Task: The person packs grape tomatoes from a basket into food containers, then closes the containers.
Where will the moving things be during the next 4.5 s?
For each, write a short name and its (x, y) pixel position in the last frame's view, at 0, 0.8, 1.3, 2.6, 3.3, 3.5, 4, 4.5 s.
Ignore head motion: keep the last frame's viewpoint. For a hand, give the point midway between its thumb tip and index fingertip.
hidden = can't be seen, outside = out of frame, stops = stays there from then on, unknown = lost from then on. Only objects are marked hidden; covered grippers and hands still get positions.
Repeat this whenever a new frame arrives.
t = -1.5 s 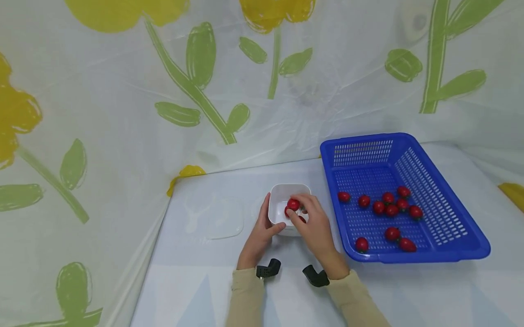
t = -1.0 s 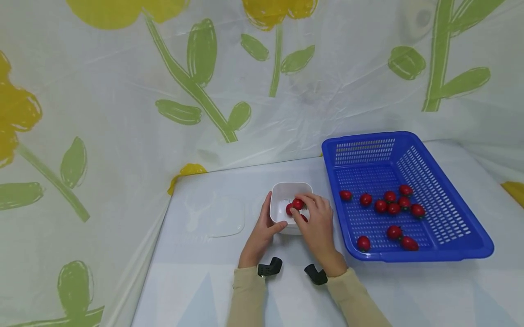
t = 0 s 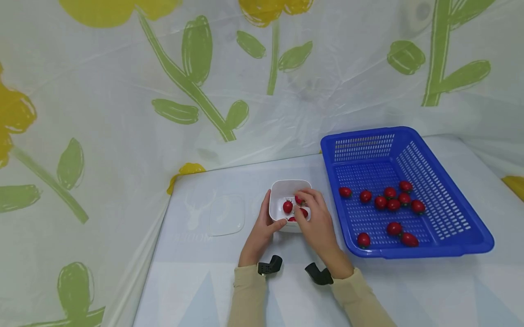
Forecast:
red grape tomato: (346, 193) (346, 193) (346, 193) (346, 193) (347, 193) (347, 194) (353, 187) (349, 179)
right hand: (292, 203) (300, 220) (325, 214) (345, 192) (344, 199) (344, 200) (346, 193) (344, 181)

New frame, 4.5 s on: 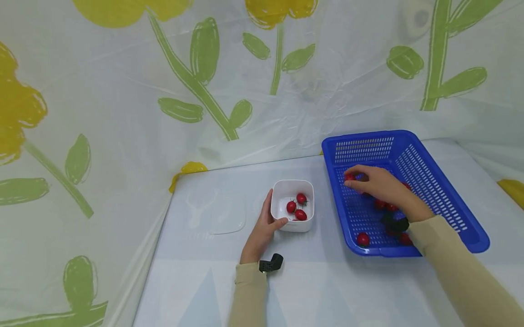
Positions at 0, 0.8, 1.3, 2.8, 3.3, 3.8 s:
red grape tomato: (350, 178) (322, 185) (309, 193) (294, 210) (283, 212) (283, 212)
right hand: (344, 181) (319, 185) (306, 194) (290, 211) (288, 212) (293, 210)

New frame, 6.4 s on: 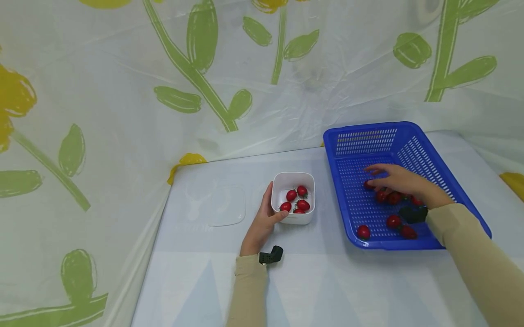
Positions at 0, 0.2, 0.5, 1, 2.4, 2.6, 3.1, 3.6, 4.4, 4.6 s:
red grape tomato: (368, 184) (369, 182) (367, 180) (365, 178) (346, 164) (335, 170) (311, 185) (303, 189) (296, 197) (296, 197)
right hand: (367, 178) (367, 180) (365, 182) (362, 182) (339, 166) (329, 170) (306, 183) (296, 188) (292, 197) (292, 197)

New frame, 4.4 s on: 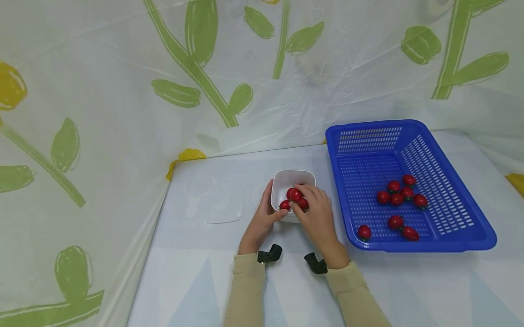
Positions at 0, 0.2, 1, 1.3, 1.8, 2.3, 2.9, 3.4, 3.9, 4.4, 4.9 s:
right hand: (291, 196) (291, 196) (293, 195) (294, 194) (292, 199) (306, 202) (335, 192) (366, 191) (382, 192) (379, 199) (377, 198)

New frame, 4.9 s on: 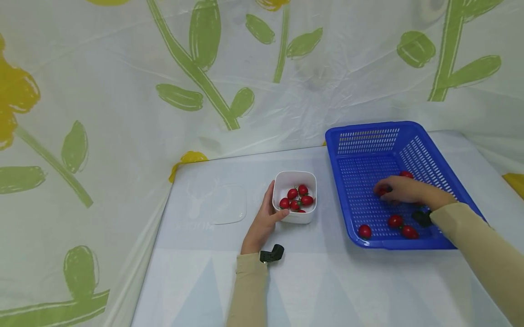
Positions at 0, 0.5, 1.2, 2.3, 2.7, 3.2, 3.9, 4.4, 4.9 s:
red grape tomato: (382, 191) (383, 189) (373, 187) (328, 194) (311, 194) (298, 190) (290, 187) stops
right hand: (377, 197) (378, 194) (367, 193) (322, 197) (306, 194) (293, 190) (284, 186) (286, 189) (284, 192)

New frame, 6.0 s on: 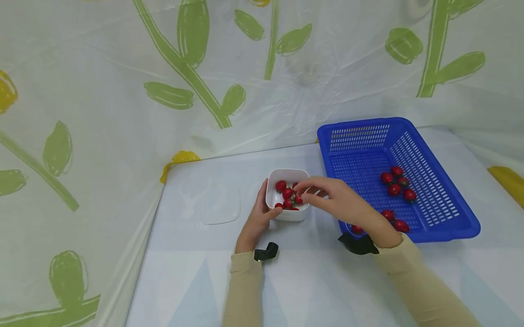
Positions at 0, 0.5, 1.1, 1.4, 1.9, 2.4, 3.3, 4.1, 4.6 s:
red grape tomato: (387, 178) (387, 178) (387, 178) (387, 178) (387, 177) (383, 181) (370, 168) (345, 168) (326, 173)
right hand: (298, 194) (332, 177) (371, 174) (379, 176) (383, 178) (381, 185) (367, 172) (340, 168) (321, 174)

